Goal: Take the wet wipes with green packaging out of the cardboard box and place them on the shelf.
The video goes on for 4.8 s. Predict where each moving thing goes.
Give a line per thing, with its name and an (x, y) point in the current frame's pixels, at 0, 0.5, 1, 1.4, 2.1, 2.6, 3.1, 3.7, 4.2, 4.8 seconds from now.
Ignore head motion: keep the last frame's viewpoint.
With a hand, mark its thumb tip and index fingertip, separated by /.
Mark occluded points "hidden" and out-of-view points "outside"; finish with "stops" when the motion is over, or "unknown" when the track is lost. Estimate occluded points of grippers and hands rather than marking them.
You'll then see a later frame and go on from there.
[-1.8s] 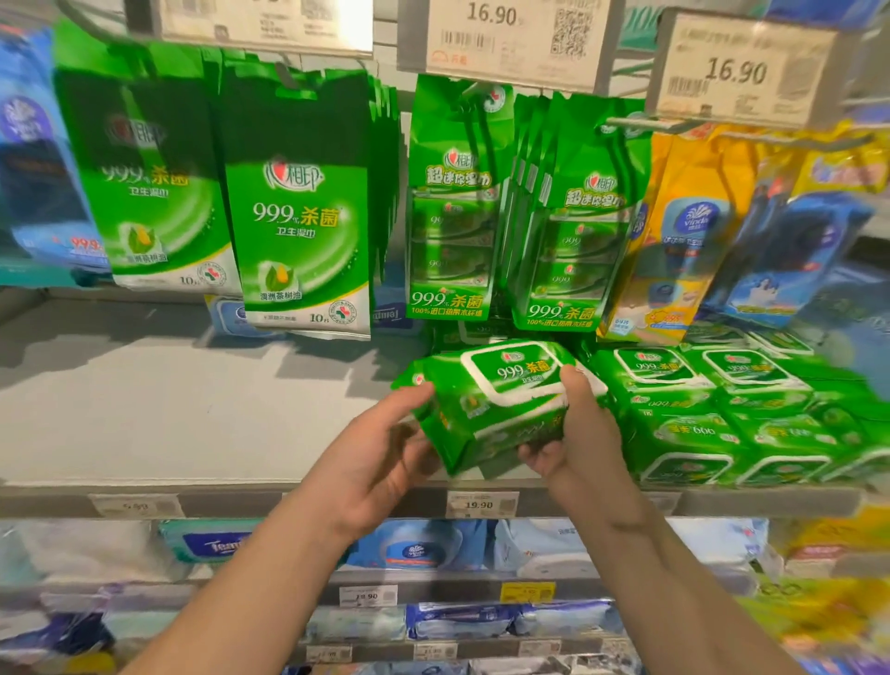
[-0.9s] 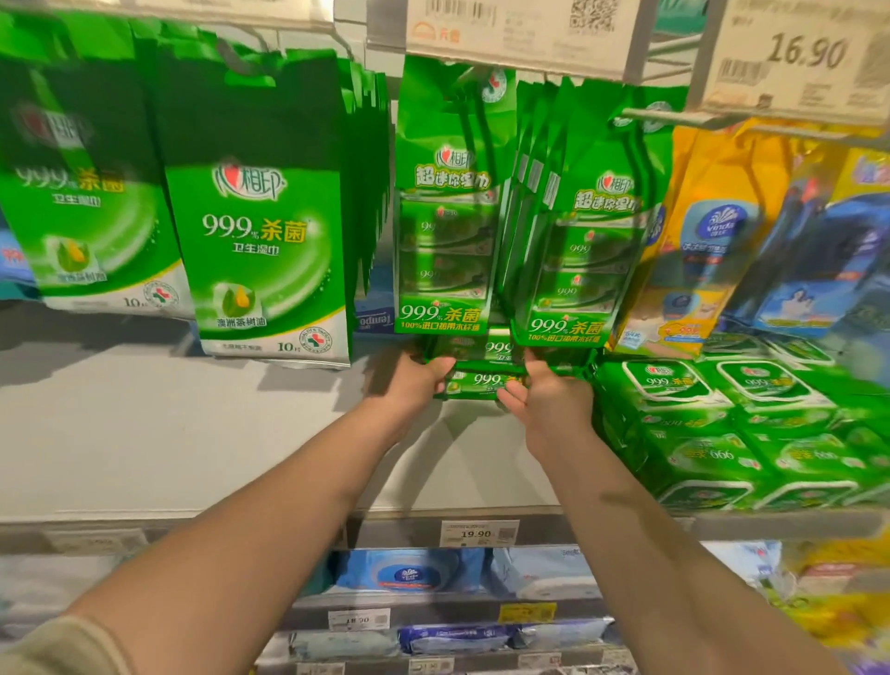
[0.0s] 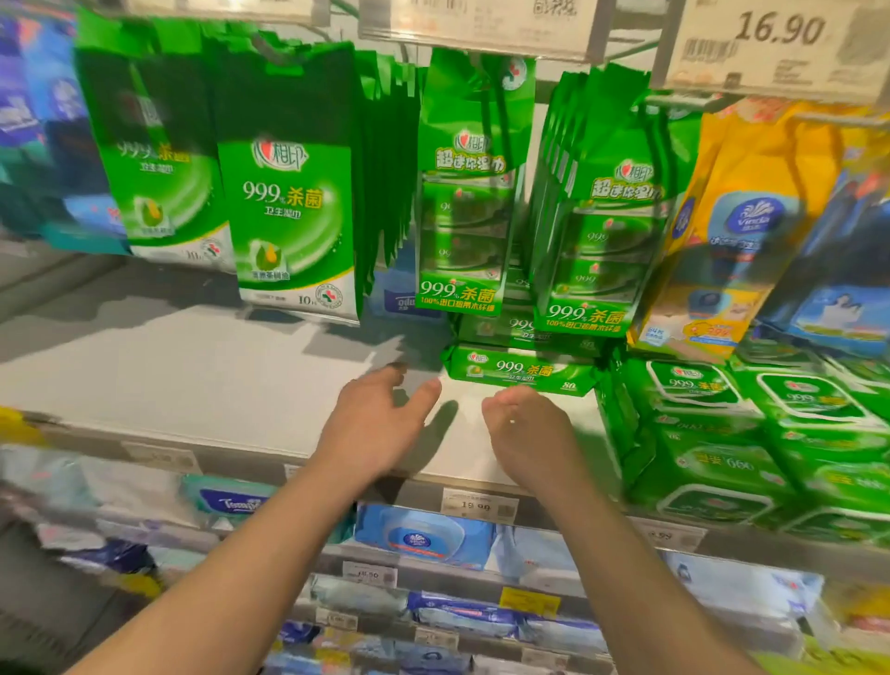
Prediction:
left hand: (435, 379)/(408, 372) (171, 554)/(146, 480) unknown
right hand: (490, 400)/(488, 410) (224, 519)/(265, 463) unknown

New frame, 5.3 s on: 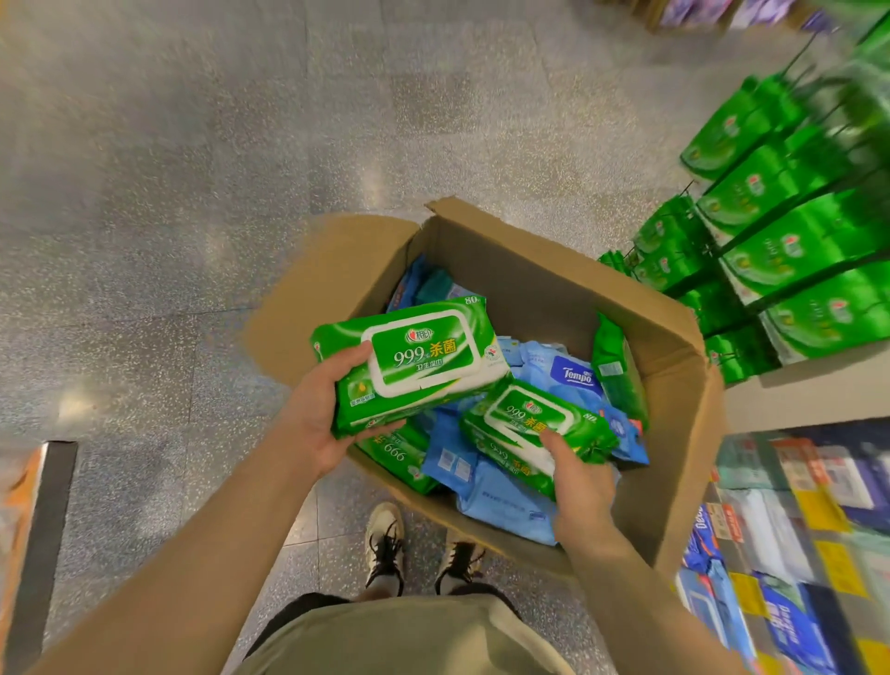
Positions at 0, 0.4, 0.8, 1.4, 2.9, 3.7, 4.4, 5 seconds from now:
green wet wipes pack with white lid: (412, 362) (518, 375) (889, 602) hidden hidden hidden hidden hidden
green wet wipes pack with white lid: (537, 431) (691, 495) outside hidden hidden hidden hidden hidden
left hand: (373, 348)/(389, 349) (472, 343)/(493, 349) (815, 508)/(828, 516) unknown
right hand: (541, 426)/(565, 431) (715, 510)/(707, 505) outside unknown

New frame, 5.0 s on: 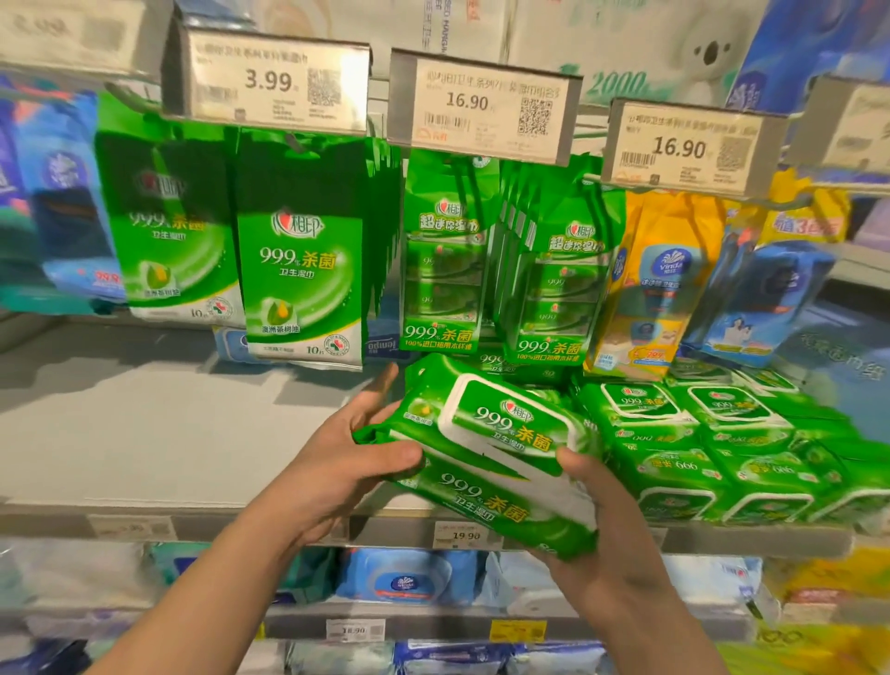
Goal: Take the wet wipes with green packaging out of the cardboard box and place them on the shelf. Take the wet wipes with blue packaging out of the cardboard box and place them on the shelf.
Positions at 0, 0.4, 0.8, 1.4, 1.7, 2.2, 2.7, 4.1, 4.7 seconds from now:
green wet wipes pack with white lid: (486, 424) (492, 437) (500, 452) (500, 452) (500, 452) (500, 452) (500, 452) hidden hidden
green wet wipes pack with white lid: (489, 452) (493, 428) (503, 409) (507, 401) (509, 400) (513, 399) (513, 399) hidden hidden
left hand: (427, 479)/(418, 391) (455, 455)/(417, 391) (464, 419)/(432, 367) (474, 412)/(432, 361) (465, 418)/(437, 362) (466, 434)/(454, 466) (456, 442)/(460, 450) unknown
right hand: (556, 458)/(533, 436) (553, 424)/(537, 421) (544, 417)/(577, 401) (529, 434)/(558, 377) (525, 440)/(546, 379) (535, 437)/(533, 465) (502, 454)/(500, 481) unknown

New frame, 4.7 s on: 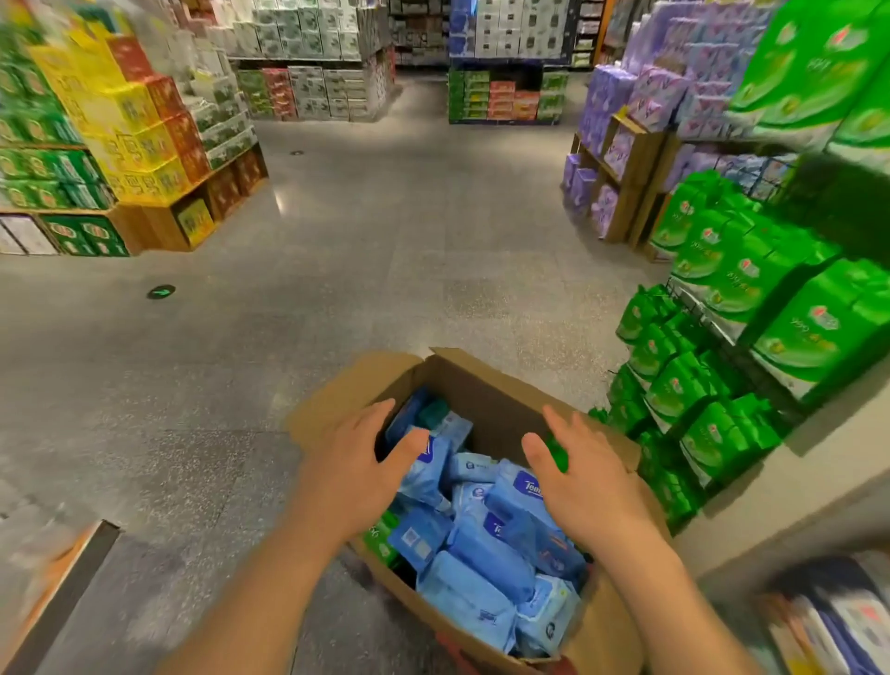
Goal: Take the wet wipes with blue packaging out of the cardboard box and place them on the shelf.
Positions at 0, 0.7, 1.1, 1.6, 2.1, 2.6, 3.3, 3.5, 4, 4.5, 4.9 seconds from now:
blue Tempo wet wipes pack: (426, 463) (426, 463) (426, 463) (421, 458) (418, 454) (431, 452) (413, 443) (410, 446) (410, 451) (436, 488) (506, 541)
blue Tempo wet wipes pack: (526, 490) (526, 490) (526, 490) (526, 490) (526, 490) (526, 490) (510, 481) (512, 485) (472, 402) (460, 400) (598, 497)
left hand: (422, 430)/(393, 395) (376, 392)/(374, 399) (390, 422)/(394, 433) (428, 447)/(415, 467) (426, 449)/(416, 460) (425, 446)/(425, 461) (400, 419)/(420, 444) (398, 419)/(419, 446) (399, 421)/(419, 443) (456, 434)/(466, 450) (568, 462)/(550, 515)
right hand: (527, 430)/(545, 397) (453, 428)/(471, 416) (454, 457)/(462, 461) (452, 498)/(454, 502) (482, 486)/(486, 490) (435, 451)/(440, 450) (488, 504)/(517, 454) (503, 519)/(522, 462) (459, 437)/(491, 379) (465, 455)/(470, 361) (664, 469)/(755, 500)

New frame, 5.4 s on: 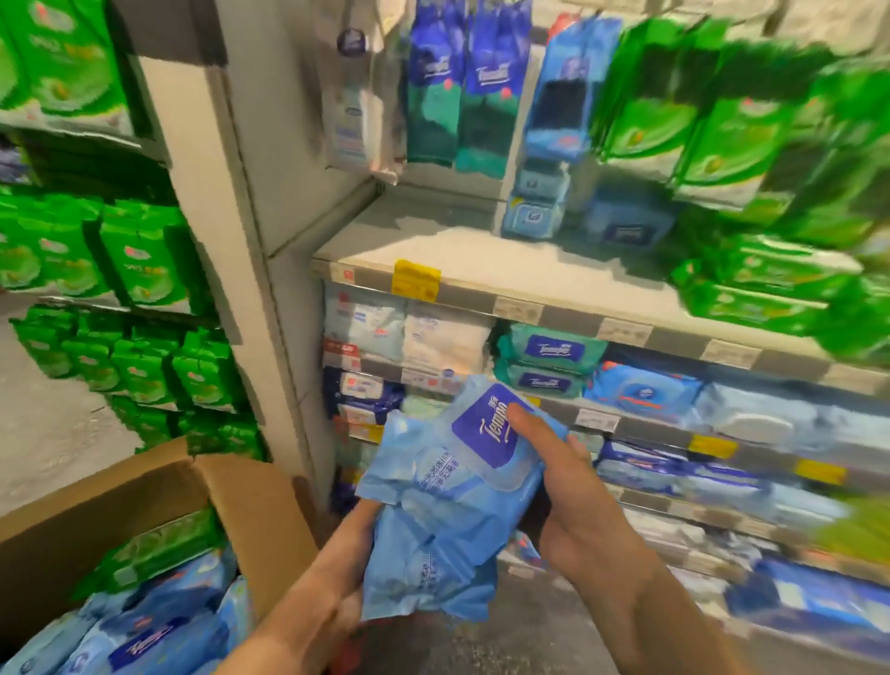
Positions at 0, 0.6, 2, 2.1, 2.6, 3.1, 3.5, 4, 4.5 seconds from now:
blue Tempo wet wipes pack: (428, 560) (574, 375) (525, 213) (527, 215) (524, 218) (523, 224) (516, 228) (529, 227) (557, 224)
blue Tempo wet wipes pack: (466, 457) (643, 353) (605, 247) (608, 246) (609, 234) (619, 229) (615, 236) (623, 227) (630, 195)
left hand: (426, 483)/(447, 484) (545, 340)/(574, 371) (487, 200)/(513, 212) (489, 200)/(513, 213) (486, 201)/(505, 217) (491, 207)/(512, 219) (491, 205)/(514, 215) (502, 202)/(526, 214) (518, 203)/(553, 216)
right hand: (503, 414)/(517, 413) (708, 336)/(659, 326) (644, 237)/(620, 249) (635, 250)/(628, 253) (616, 251)/(638, 269) (613, 281)/(628, 252) (599, 246)/(619, 270) (607, 246)/(629, 261) (597, 228)/(597, 245)

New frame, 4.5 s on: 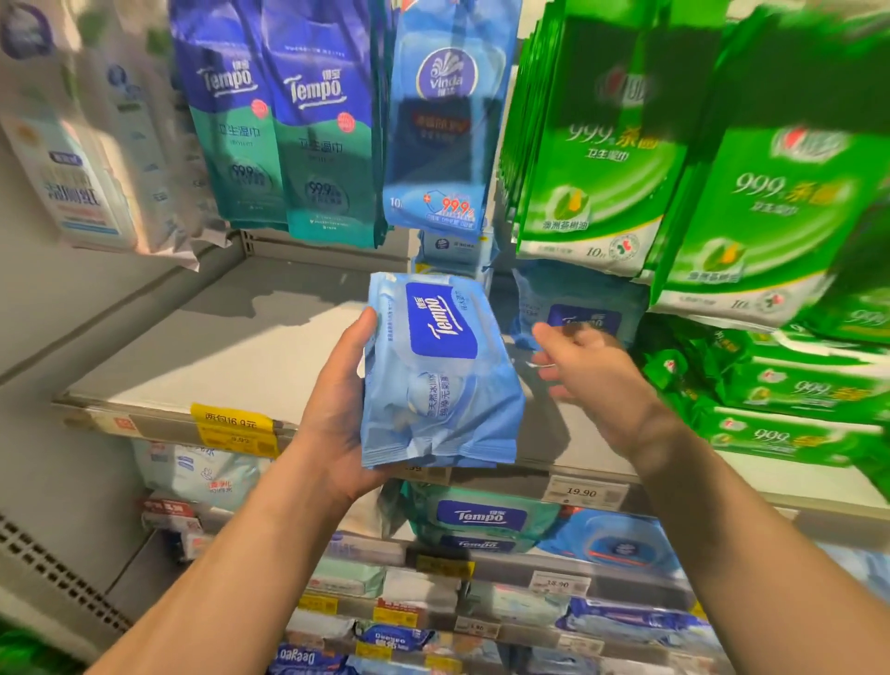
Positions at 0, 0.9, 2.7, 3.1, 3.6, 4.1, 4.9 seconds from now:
blue Tempo wet wipes pack: (439, 370) (559, 359) (591, 347) (607, 353) (614, 384) hidden hidden
left hand: (382, 311)/(448, 329) (553, 376)/(537, 353) (552, 347)/(528, 337) (567, 363)/(524, 349) (397, 514)/(292, 439) unknown
right hand: (532, 325)/(536, 344) (606, 374)/(596, 374) (615, 386)/(619, 384) (598, 394)/(617, 383) (437, 469)/(424, 428) unknown

